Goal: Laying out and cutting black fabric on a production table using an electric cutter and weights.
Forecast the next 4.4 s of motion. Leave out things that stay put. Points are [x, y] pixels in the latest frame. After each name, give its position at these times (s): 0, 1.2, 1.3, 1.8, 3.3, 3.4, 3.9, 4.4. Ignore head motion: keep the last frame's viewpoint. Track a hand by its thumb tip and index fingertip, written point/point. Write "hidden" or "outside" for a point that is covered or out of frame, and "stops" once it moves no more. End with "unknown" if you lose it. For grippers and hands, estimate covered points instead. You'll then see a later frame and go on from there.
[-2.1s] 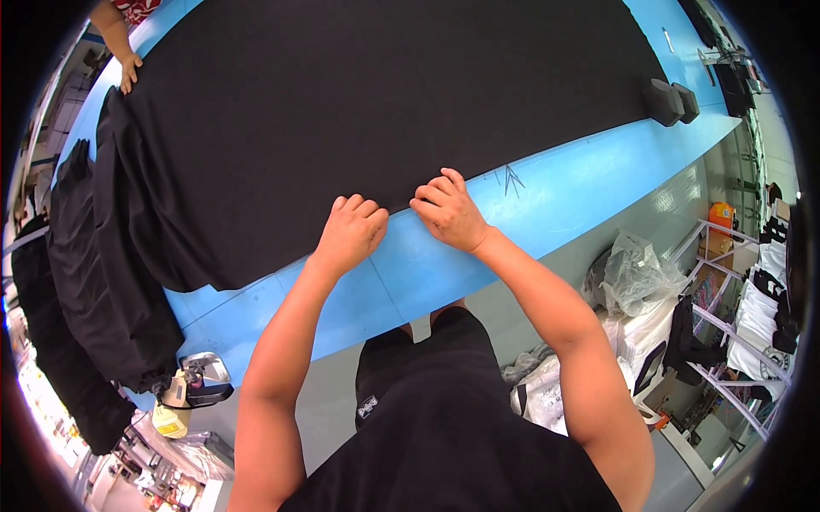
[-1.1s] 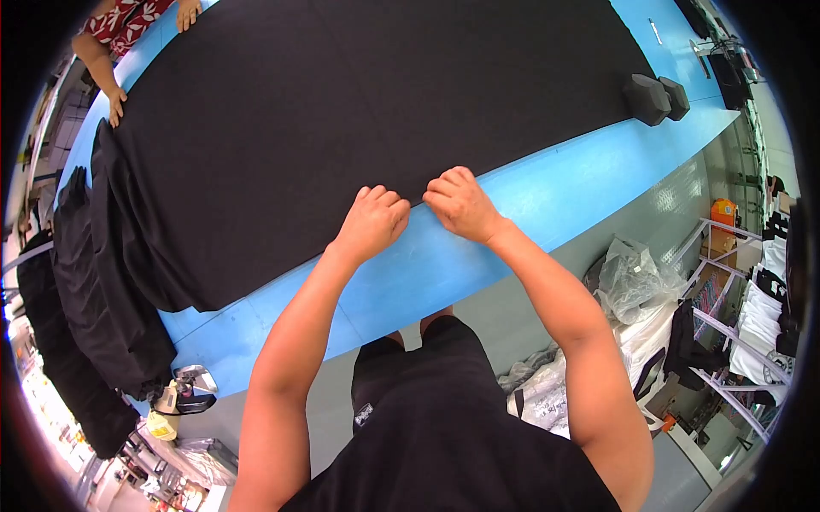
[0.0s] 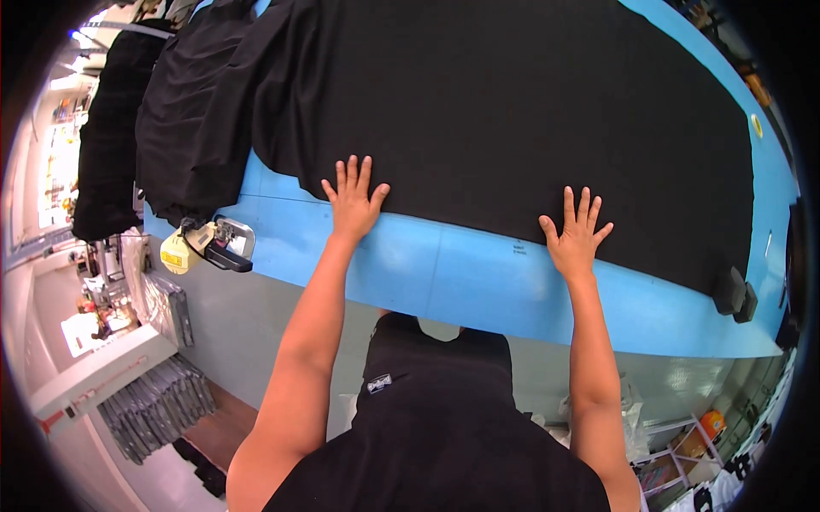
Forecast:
yellow electric fabric cutter: [190, 248] [200, 239] [196, 243] [340, 291] [345, 219] [347, 198] [371, 36] outside
long black fabric: [410, 109] [410, 109] [410, 109] [410, 109] [377, 94] [375, 90] [362, 87] [346, 89]
left hand: [385, 187]/[366, 158] [263, 305]/[267, 288] [265, 324]/[280, 303] [307, 217]/[306, 209] [341, 204]/[347, 200] [339, 205]/[345, 200] [326, 203]/[329, 197] [315, 199]/[318, 196]
right hand: [540, 215]/[565, 186] [228, 251]/[238, 241] [229, 255]/[235, 240] [372, 317]/[374, 312] [364, 253]/[384, 240] [366, 232]/[386, 220] [387, 82]/[399, 78] outside

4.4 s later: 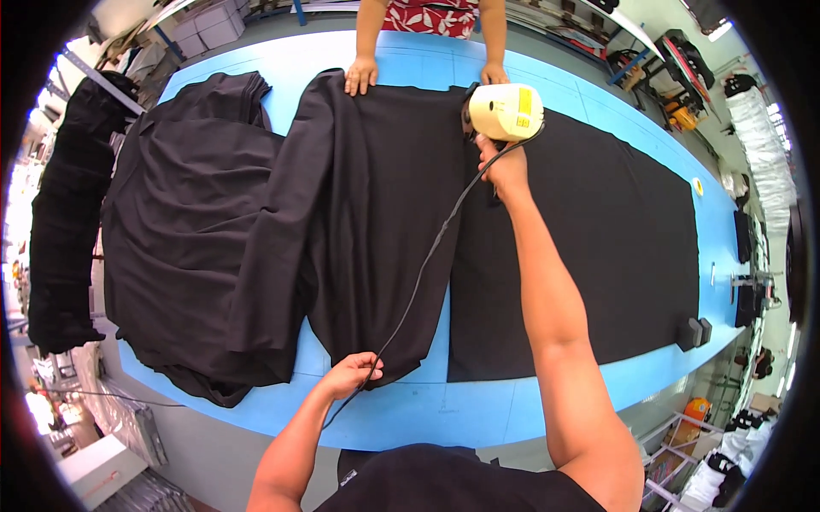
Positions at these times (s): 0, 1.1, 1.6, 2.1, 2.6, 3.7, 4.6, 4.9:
yellow electric fabric cutter: [502, 113] [410, 450] [315, 446] [291, 449] stops
long black fabric: [359, 230] [262, 227] [262, 227] [262, 227] [262, 227] [289, 209] [570, 131] [701, 173]
left hand: [382, 374]/[382, 370] [318, 453]/[315, 458] [343, 464]/[342, 460] [441, 389]/[434, 387] [440, 363]/[433, 370] [420, 264]/[410, 260] [243, 198]/[249, 161] unknown
right hand: [479, 136]/[485, 142] [423, 448]/[424, 444] [345, 447]/[335, 436] [383, 463]/[371, 435] [521, 355]/[537, 328] [492, 331]/[506, 296] [779, 237]/[775, 227] [771, 248]/[770, 250]

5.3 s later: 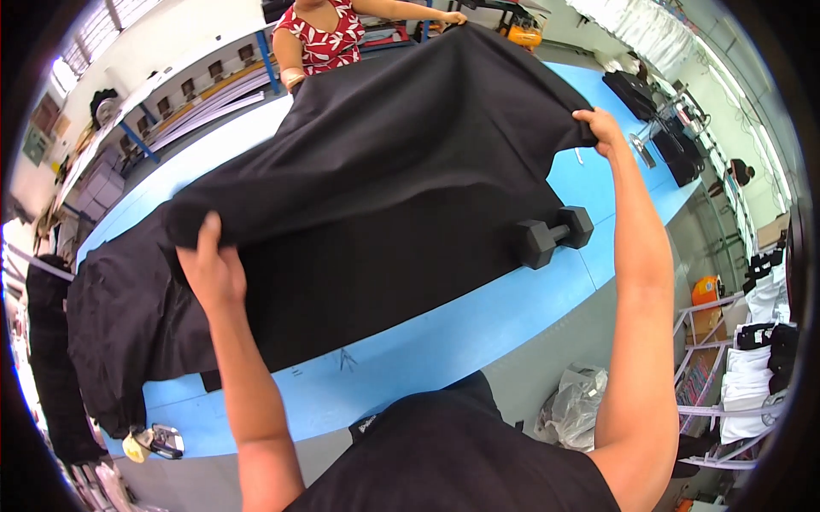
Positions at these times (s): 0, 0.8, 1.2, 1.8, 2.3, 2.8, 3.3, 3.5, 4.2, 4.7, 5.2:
black hex dumbbell: [553, 236] [546, 242] [583, 257] [596, 258] stops
long black fabric: [372, 154] [375, 215] [379, 220] [390, 217] [396, 191] [411, 177] [388, 196] [387, 195] [382, 193] [391, 187] [402, 216]
left hand: [213, 217]/[191, 195] [434, 279]/[431, 266] [432, 275]/[429, 266] [432, 280]/[429, 274] [429, 247]/[425, 248] [434, 222]/[430, 219] [428, 261]/[426, 259] [430, 259]/[429, 258] [428, 252]/[427, 252] [427, 241]/[425, 240] [435, 292]/[430, 291]
right hand: [573, 112]/[576, 111] [540, 254]/[530, 243] [580, 268]/[572, 265] [547, 229]/[554, 235] [573, 183]/[575, 185] [585, 158]/[582, 159] [567, 203]/[564, 204] [562, 201]/[562, 204] [560, 187]/[563, 190] [572, 180]/[573, 183] [572, 219]/[573, 221]

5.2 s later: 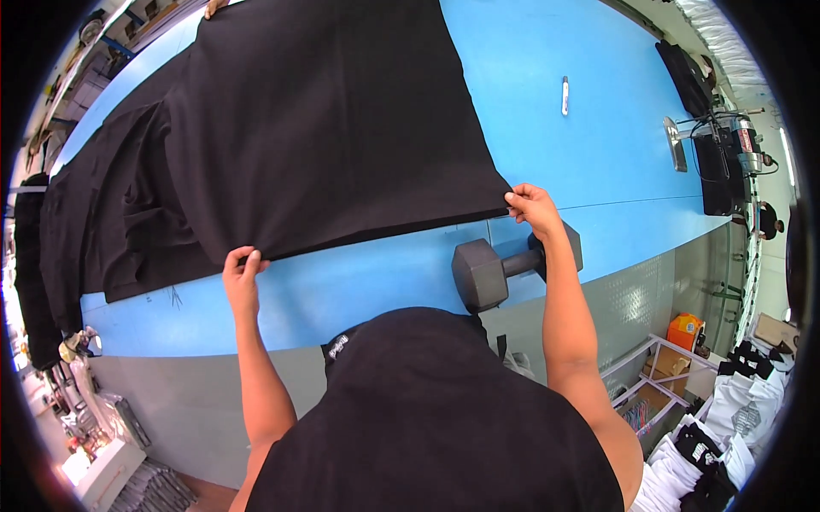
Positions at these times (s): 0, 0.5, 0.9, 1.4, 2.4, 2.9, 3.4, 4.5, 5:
long black fabric: [282, 141] [289, 148] [285, 159] [291, 163] [290, 145] [289, 162] [283, 168] [270, 177] [267, 180]
left hand: [251, 252]/[250, 249] [260, 254]/[259, 252] [238, 257]/[235, 252] [263, 260]/[260, 259] [269, 259]/[266, 259] [265, 261]/[261, 261] [264, 266]/[261, 265] [261, 251]/[259, 250] [272, 257]/[268, 257]
right hand: [507, 191]/[510, 195] [497, 203]/[500, 205] [523, 190]/[524, 190] [507, 205]/[510, 207] [509, 208]/[513, 209] [504, 208]/[509, 210] [507, 209]/[511, 211] [438, 223]/[431, 181] [373, 240]/[354, 207]

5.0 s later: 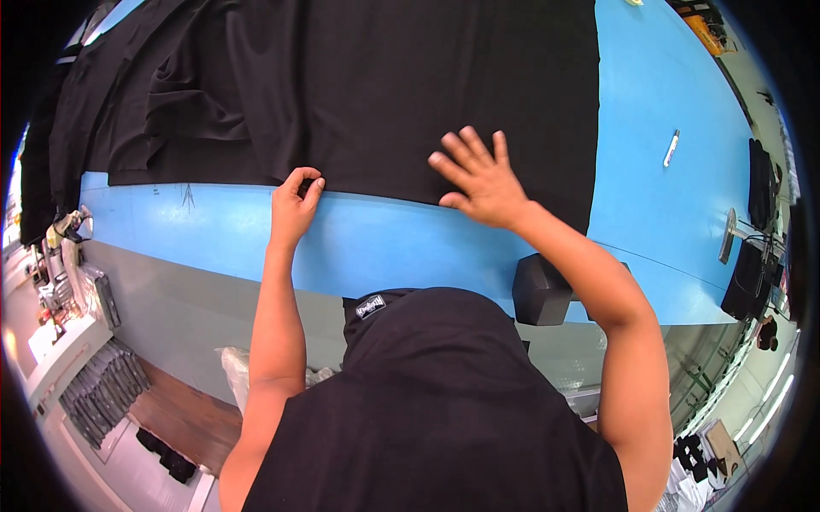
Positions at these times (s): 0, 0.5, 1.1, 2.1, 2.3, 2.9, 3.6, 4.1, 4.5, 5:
long black fabric: [346, 90] [395, 91] [412, 80] [434, 72] [437, 75] [435, 71] [426, 13] stops
left hand: [321, 180]/[316, 178] [391, 164]/[383, 148] [453, 182]/[453, 144] unknown
right hand: [448, 203]/[442, 158] [542, 178]/[560, 145] [576, 226]/[587, 232] [591, 222]/[586, 233] [586, 224]/[584, 233] [579, 230]/[580, 236] [503, 177]/[524, 135] [532, 115]/[555, 82] [522, 156]/[552, 119] unknown

